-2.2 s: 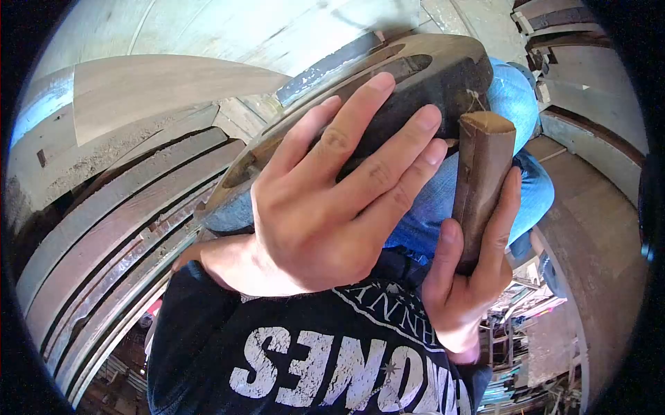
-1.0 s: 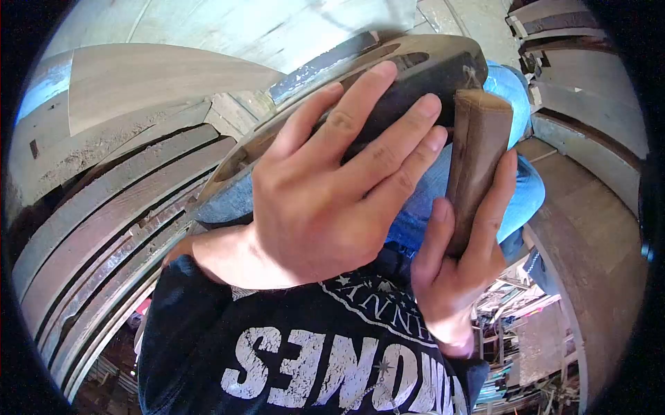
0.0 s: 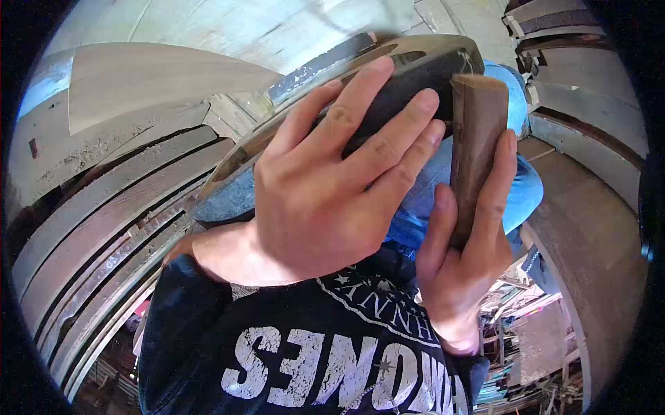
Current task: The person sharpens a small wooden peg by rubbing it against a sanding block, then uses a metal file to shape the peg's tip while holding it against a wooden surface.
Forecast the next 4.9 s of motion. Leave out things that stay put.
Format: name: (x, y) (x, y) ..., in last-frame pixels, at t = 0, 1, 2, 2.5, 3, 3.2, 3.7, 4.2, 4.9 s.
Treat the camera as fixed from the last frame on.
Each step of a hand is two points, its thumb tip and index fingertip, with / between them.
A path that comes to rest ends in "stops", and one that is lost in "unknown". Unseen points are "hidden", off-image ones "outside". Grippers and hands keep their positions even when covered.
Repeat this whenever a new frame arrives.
brown wooden-handled blade tool: (477, 156) (492, 158) (566, 337) outside outside outside outside outside outside
small thin wooden peg: hidden hidden (531, 371) outside outside outside outside outside outside
left hand: (396, 158)/(433, 125) (400, 157)/(435, 129) (520, 368)/(527, 369) outside outside outside outside outside outside
right hand: (450, 196)/(505, 136) (470, 181)/(528, 136) (529, 336)/(579, 301) outside/(563, 406) outside outside outside outside outside

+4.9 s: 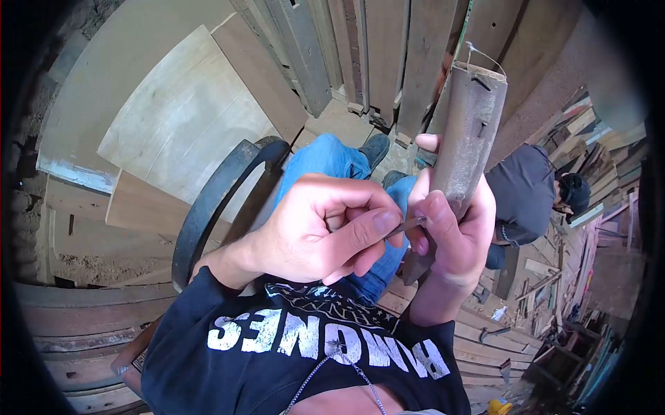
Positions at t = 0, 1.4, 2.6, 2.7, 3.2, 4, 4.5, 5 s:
brown wooden-handled blade tool: (461, 158) (445, 143) (445, 144) (445, 144) (444, 146) (426, 143) (419, 142) (411, 141)
small thin wooden peg: (401, 227) (380, 206) (375, 201) (375, 201) (370, 181) (355, 167) (351, 164) (345, 160)
left hand: (396, 214)/(390, 241) (377, 226)/(362, 198) (367, 226)/(354, 193) (369, 224)/(357, 190) (357, 190)/(350, 181) (340, 166)/(340, 175) (331, 162)/(338, 178) (326, 158)/(333, 175)
right hand: (421, 191)/(424, 138) (419, 174)/(413, 134) (410, 178)/(409, 140) (411, 178)/(410, 140) (396, 185)/(408, 142) (377, 177)/(398, 142) (370, 174)/(394, 141) (358, 183)/(380, 141)

